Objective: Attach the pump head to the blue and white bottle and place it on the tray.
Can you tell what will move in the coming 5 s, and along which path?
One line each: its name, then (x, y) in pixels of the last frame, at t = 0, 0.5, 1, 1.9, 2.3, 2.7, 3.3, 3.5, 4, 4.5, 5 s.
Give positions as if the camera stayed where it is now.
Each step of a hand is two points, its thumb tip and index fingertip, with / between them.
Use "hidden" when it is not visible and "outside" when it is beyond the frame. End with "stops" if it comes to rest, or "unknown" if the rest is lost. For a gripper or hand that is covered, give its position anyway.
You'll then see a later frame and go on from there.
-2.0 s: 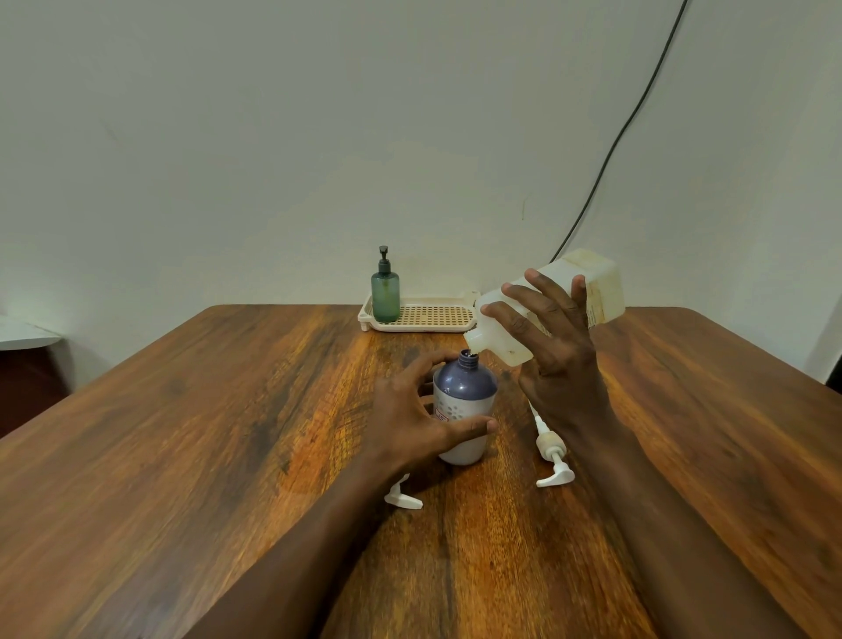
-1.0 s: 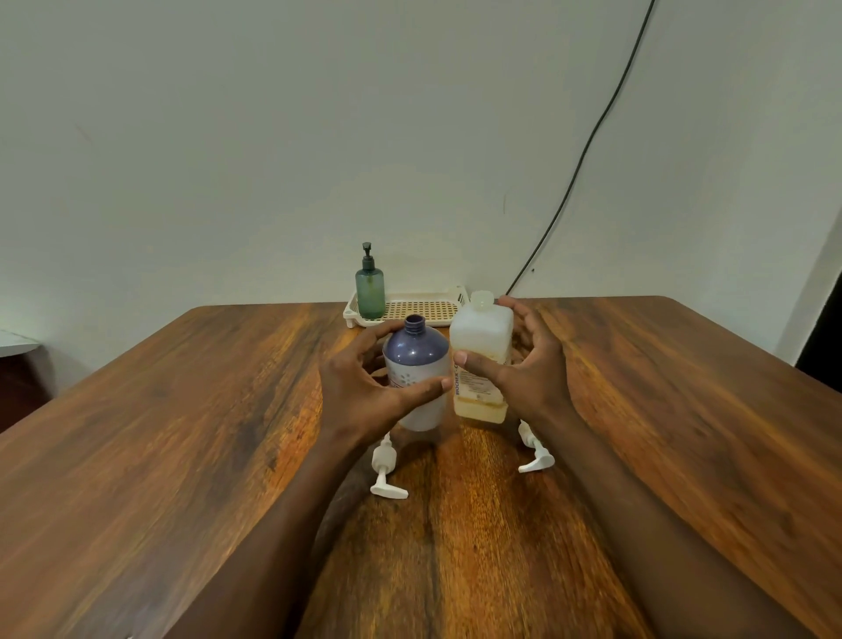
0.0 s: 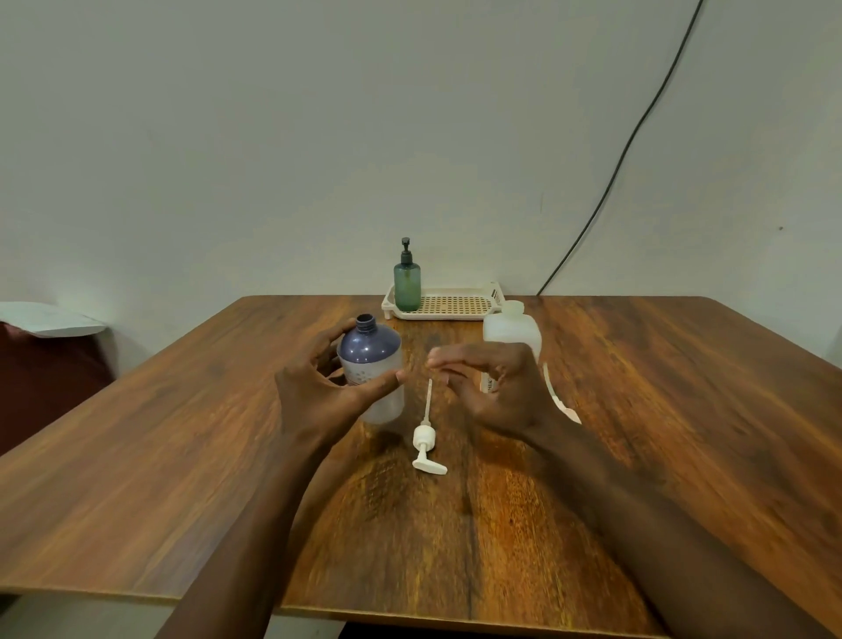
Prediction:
blue and white bottle: (372, 369) (373, 377) (387, 385) (410, 385) (408, 389) (412, 394) (413, 393) (411, 394) (409, 391) (404, 385) (421, 292)
small white pump head: (424, 437) (431, 434) (431, 283) (410, 310) (406, 327) (421, 333) (418, 329) (412, 334) (411, 331) (404, 321) (422, 229)
left hand: (399, 373)/(353, 317) (397, 378)/(355, 325) (411, 389)/(369, 329) (434, 388)/(393, 330) (434, 390)/(391, 333) (439, 396)/(404, 343) (442, 396)/(402, 336) (437, 396)/(395, 334) (436, 391)/(394, 332) (431, 384)/(389, 324) (447, 282)/(414, 236)
right hand: (445, 378)/(429, 359) (445, 440)/(406, 433) (440, 294)/(441, 263) (416, 322)/(412, 292) (399, 345)/(414, 315) (392, 340)/(429, 327) (397, 336)/(420, 307) (411, 339)/(417, 301) (409, 350)/(415, 302) (398, 334)/(419, 279) (424, 206)/(443, 205)

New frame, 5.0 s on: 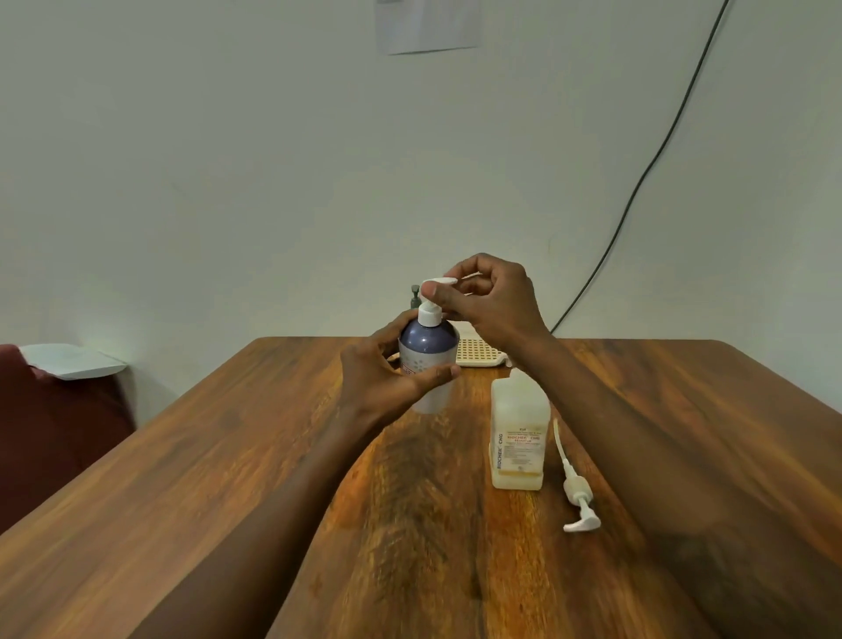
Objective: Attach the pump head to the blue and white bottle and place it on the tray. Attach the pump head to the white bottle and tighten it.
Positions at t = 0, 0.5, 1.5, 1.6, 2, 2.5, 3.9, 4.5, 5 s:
blue and white bottle: (429, 362) (469, 300) (485, 322) stops
white rectangular bottle: (518, 432) (518, 432) (518, 432) (518, 432) (518, 432) (518, 432) (509, 431) (478, 423) (486, 425)
small white pump head: (430, 310) (469, 257) (484, 292) stops
white pump head with cream collar: (576, 489) (576, 489) (576, 489) (576, 489) (576, 489) (576, 489) (562, 479) (566, 323) (556, 266)
left hand: (455, 357)/(422, 307) (489, 297)/(460, 268) (502, 323)/(478, 300) (502, 326)/(472, 300) (486, 330)/(465, 312) (477, 359)/(470, 357) (526, 437)/(489, 373) (498, 426)/(452, 368) (505, 428)/(461, 365)
right hand: (432, 284)/(451, 280) (457, 258)/(468, 240) (487, 290)/(491, 280) (487, 295)/(493, 284) (499, 308)/(503, 297) (522, 362)/(519, 347) (572, 485)/(542, 478) (577, 319)/(575, 298) (571, 264)/(569, 242)

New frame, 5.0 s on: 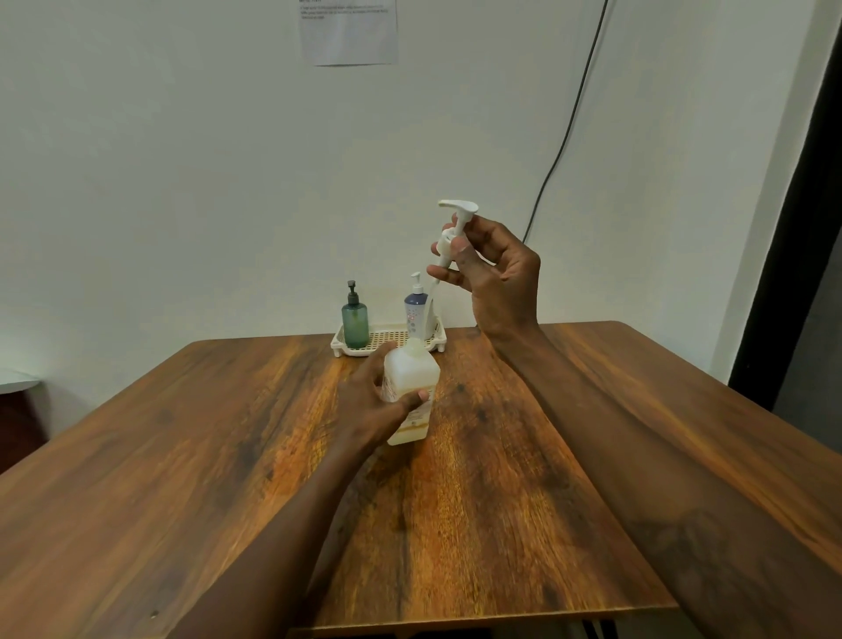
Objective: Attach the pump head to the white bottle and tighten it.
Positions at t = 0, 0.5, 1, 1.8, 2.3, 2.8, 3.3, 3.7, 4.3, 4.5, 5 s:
white rectangular bottle: (410, 393) (425, 364) (429, 379) (448, 391) (452, 400) (457, 404) (454, 404) (452, 401) (455, 407) (452, 406) (451, 401)
white pump head with cream collar: (449, 242) (437, 274) (439, 315) (459, 333) (470, 342) (465, 337) (466, 332) (468, 330) (464, 334) (459, 334) (472, 337)
left hand: (425, 391)/(386, 341) (439, 361)/(397, 307) (444, 372)/(404, 320) (463, 381)/(425, 327) (473, 392)/(435, 333) (468, 387)/(437, 337) (469, 387)/(437, 337) (468, 386)/(437, 337) (463, 389)/(433, 338) (459, 384)/(438, 343) (465, 390)/(435, 337)
right hand: (459, 239)/(458, 223) (444, 273)/(440, 260) (431, 329)/(435, 303) (467, 323)/(454, 313) (442, 342)/(474, 338) (465, 322)/(450, 323) (457, 330)/(452, 342) (454, 330)/(450, 338) (454, 325)/(441, 326) (457, 334)/(446, 319) (446, 347)/(463, 332)

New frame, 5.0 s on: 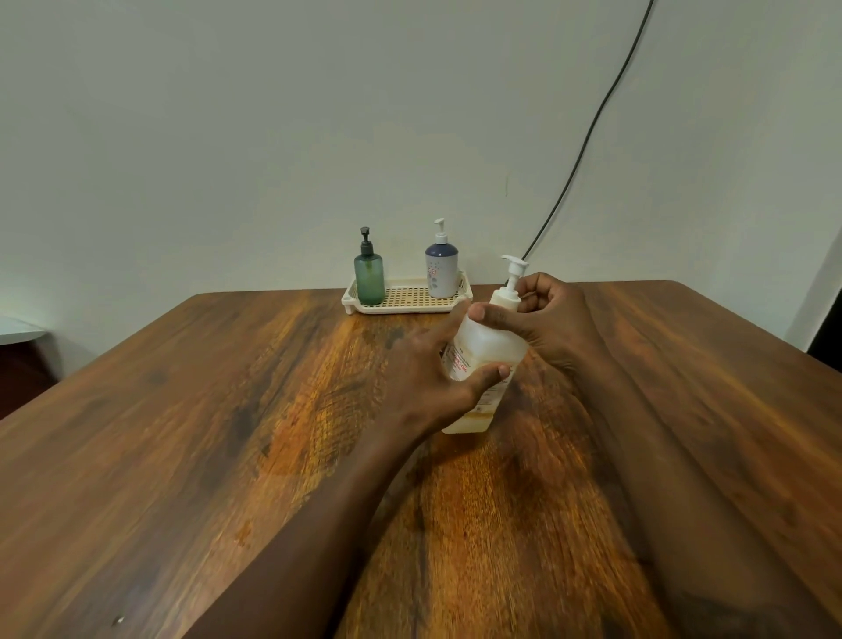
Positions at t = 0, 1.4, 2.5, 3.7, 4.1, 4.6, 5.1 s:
white rectangular bottle: (482, 370) (477, 368) (480, 364) (506, 353) (534, 276) (547, 232) (545, 247)
white pump head with cream collar: (507, 295) (490, 293) (485, 284) (501, 265) (536, 213) (550, 191) (549, 214)
left hand: (504, 361)/(467, 292) (496, 353)/(458, 288) (502, 348)/(463, 287) (522, 341)/(482, 275) (547, 252)/(534, 217) (544, 211)/(540, 200) (543, 234)/(535, 224)
right hand: (482, 304)/(502, 287) (485, 300)/(486, 278) (478, 293)/(495, 281) (488, 273)/(506, 256) (521, 221)/(539, 204) (540, 193)/(552, 184) (540, 217)/(550, 212)

